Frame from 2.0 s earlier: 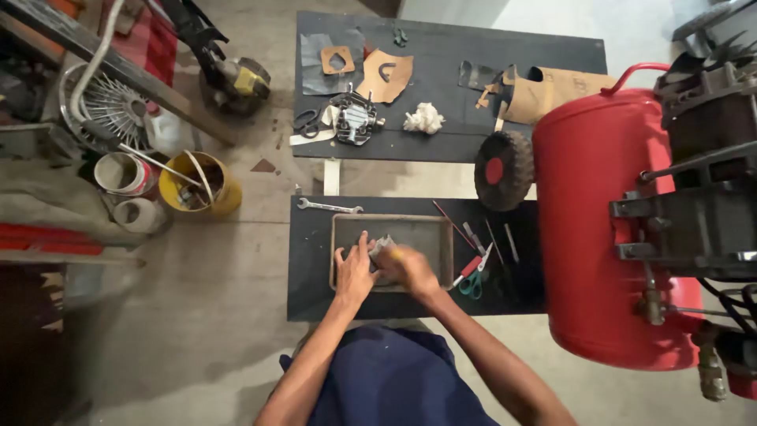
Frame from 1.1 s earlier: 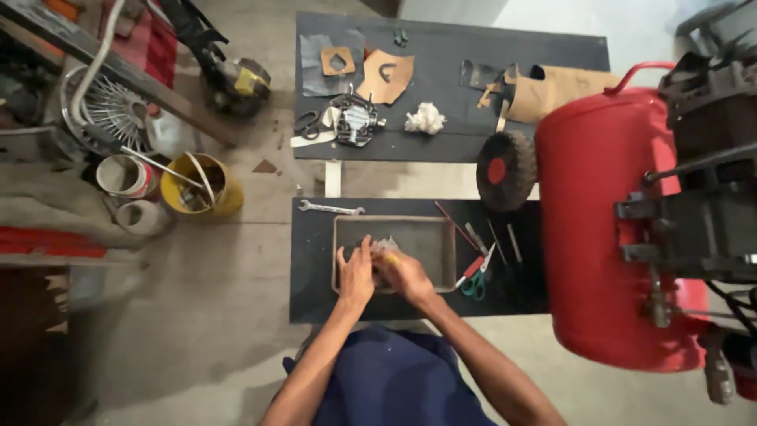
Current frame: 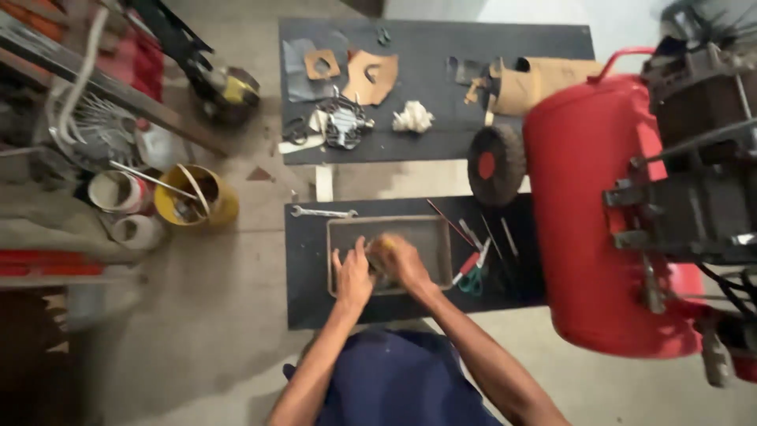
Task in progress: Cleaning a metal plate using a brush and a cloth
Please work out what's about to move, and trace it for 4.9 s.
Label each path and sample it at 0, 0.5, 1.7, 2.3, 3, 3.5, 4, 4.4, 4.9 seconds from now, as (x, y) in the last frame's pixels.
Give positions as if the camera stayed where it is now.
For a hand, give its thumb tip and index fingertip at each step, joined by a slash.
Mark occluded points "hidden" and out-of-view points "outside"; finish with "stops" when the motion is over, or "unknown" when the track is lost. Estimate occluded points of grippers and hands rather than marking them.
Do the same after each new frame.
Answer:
square metal plate with holes: (376, 260) (378, 252) (389, 253) (365, 243) (370, 256) (368, 267) (365, 237) (372, 240) (386, 254)
yellow-handled brush: (383, 244) (391, 253) (466, 244) (460, 236) (477, 233) stops
crumpled white cloth: (413, 117) (413, 117) (413, 117) (413, 117) (413, 117) (408, 122) (369, 223) (392, 226) (387, 242)
left hand: (375, 275)/(361, 240) (378, 275)/(364, 239) (390, 271)/(378, 237) (352, 244)/(352, 236) (360, 252)/(360, 243) (352, 262)/(352, 255) (362, 237)/(362, 222) (362, 248)/(360, 233) (372, 257)/(368, 235)
right hand: (376, 250)/(378, 250) (379, 258)/(382, 259) (443, 242)/(453, 241) (435, 237)/(443, 237) (412, 214)/(415, 209) (398, 130)/(401, 117) (385, 252)/(369, 232) (413, 243)/(395, 230) (393, 237)/(383, 225)

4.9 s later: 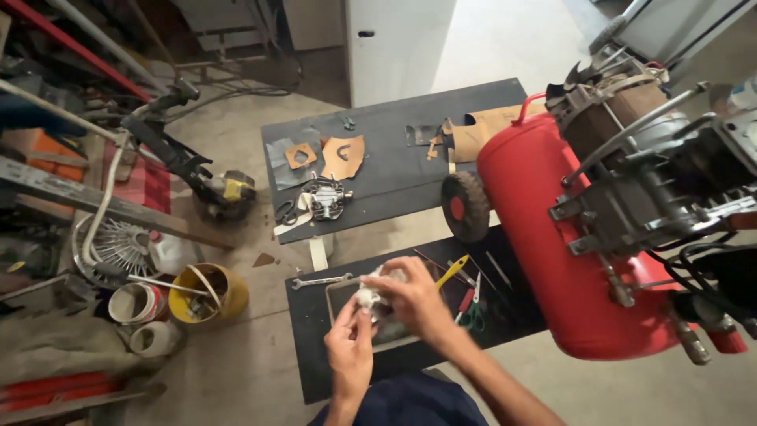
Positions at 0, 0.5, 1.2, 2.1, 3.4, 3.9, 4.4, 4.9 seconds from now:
square metal plate with holes: (377, 306) (366, 297) (357, 284) (365, 291) (362, 291) (365, 281) (350, 288) (361, 291)
crumpled white cloth: (371, 293) (361, 289) (376, 282) (371, 264) (384, 267) (390, 276) (369, 280) (378, 268)
left hand: (365, 311)/(360, 293) (358, 310)/(358, 290) (342, 303)/(337, 288) (357, 303)/(352, 284) (354, 305)/(345, 286) (354, 303)/(346, 285) (344, 306)/(336, 288) (354, 307)/(345, 289)
right hand: (378, 288)/(365, 279) (366, 302)/(363, 293) (390, 296)/(379, 282) (368, 274)/(364, 271) (369, 274)/(395, 243) (413, 292)/(366, 268) (368, 307)/(363, 275) (397, 277)/(376, 263)

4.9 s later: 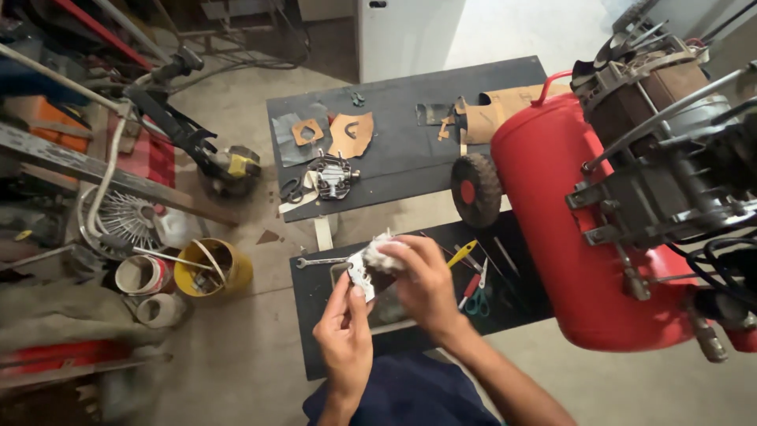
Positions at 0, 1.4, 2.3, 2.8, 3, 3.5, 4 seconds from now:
square metal plate with holes: (365, 275) (360, 264) (357, 255) (362, 270) (365, 255) stops
crumpled white cloth: (383, 252) (384, 248) (370, 279) (377, 247) (377, 261) (366, 275) (366, 266)
left hand: (357, 291)/(349, 272) (350, 283)/(341, 266) (340, 285)/(333, 266) (352, 285)/(344, 266) (351, 284)/(345, 264) (348, 282)/(340, 263) (354, 287)/(345, 265)
right hand: (403, 262)/(381, 248) (383, 252)/(392, 221) (380, 291)/(369, 278) (379, 259)/(385, 241) (391, 273)/(378, 258) (398, 288)/(371, 274) (391, 274)/(376, 257)

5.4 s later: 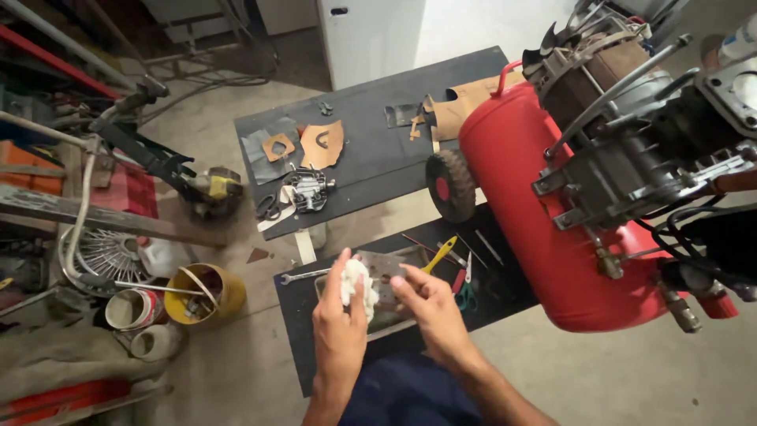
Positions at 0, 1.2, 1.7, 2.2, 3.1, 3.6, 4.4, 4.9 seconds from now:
square metal plate with holes: (382, 275) (381, 273) (392, 267) (396, 271) (387, 279) (375, 290) (353, 316) (385, 290)
crumpled white cloth: (357, 288) (332, 266) (378, 298) (415, 293) (404, 297) (372, 281) (348, 303) (379, 260)
left hand: (358, 282)/(348, 253) (329, 258)/(328, 242) (373, 304)/(371, 279) (415, 311)/(425, 295) (406, 314)/(414, 302) (364, 294)/(377, 283) (346, 318)/(350, 309) (366, 265)/(377, 253)
right hand: (393, 280)/(383, 268) (393, 276)/(379, 270) (411, 243)/(382, 225) (421, 245)/(393, 226) (405, 257)/(384, 235) (383, 264)/(362, 242) (362, 286)/(346, 259) (390, 259)/(367, 233)

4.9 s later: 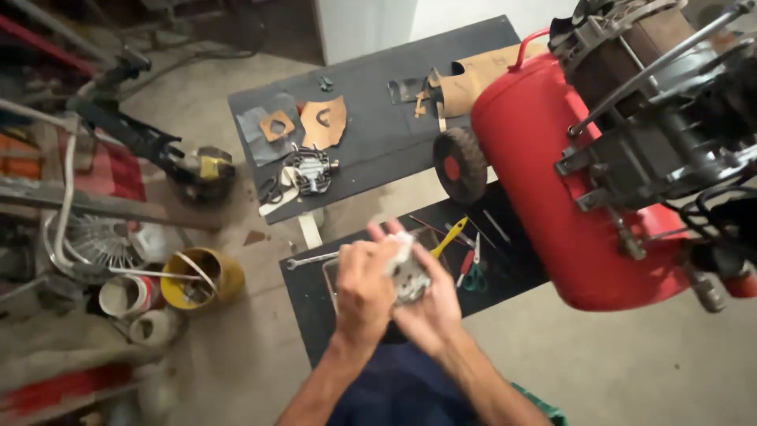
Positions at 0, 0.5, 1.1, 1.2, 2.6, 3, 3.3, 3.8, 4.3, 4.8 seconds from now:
square metal plate with holes: (408, 279) (461, 205) (468, 208) (471, 211) (453, 214) (450, 216) (450, 221) (452, 223) (449, 222) (428, 261)
crumpled white cloth: (400, 248) (463, 261) (393, 346) (399, 348) (408, 337) (395, 317) (389, 289) (378, 271) (333, 233) (422, 225)
left hand: (386, 254)/(398, 241) (448, 268)/(459, 259) (360, 334)/(388, 347) (365, 328)/(389, 356) (376, 295)/(406, 342) (438, 299)/(410, 315) (428, 263)/(401, 286) (410, 247)/(389, 270) (350, 196)/(342, 228) (386, 247)/(414, 213)
right hand: (413, 248)/(386, 220) (481, 170)/(448, 148) (502, 153)/(455, 119) (509, 158)/(463, 124) (498, 157)/(436, 130) (491, 158)/(433, 134) (478, 171)/(446, 160) (478, 177)/(459, 175) (470, 175)/(452, 165) (439, 226)/(410, 217)

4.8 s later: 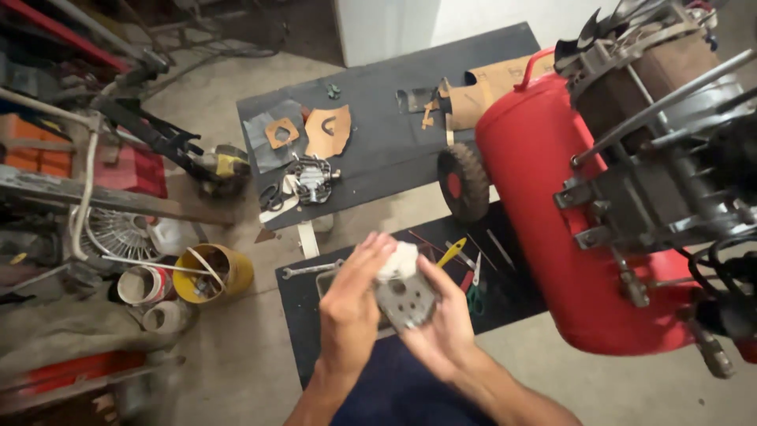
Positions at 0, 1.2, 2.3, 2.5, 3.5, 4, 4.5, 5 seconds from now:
square metal plate with holes: (406, 297) (381, 326) (340, 322) (331, 330) (322, 380) (324, 364) (311, 369) (314, 366)
crumpled white cloth: (399, 260) (372, 173) stops
flat grey scraper blade: (462, 257) (462, 257) (479, 278) (463, 297) outside (364, 412) (371, 408) (350, 419)
left hand: (366, 278)/(392, 247) (369, 307)/(379, 289) (280, 292)/(346, 275) (254, 303)/(329, 286) (252, 343)/(342, 331) (278, 337)/(343, 312) (260, 344)/(327, 321) (268, 340)/(325, 317)
right hand: (419, 261)/(391, 248) (377, 306)/(387, 293) (474, 283)/(483, 271) (471, 304)/(470, 291) outside/(390, 418) (417, 423)/(393, 404) (406, 420)/(393, 391) (385, 415)/(371, 407)

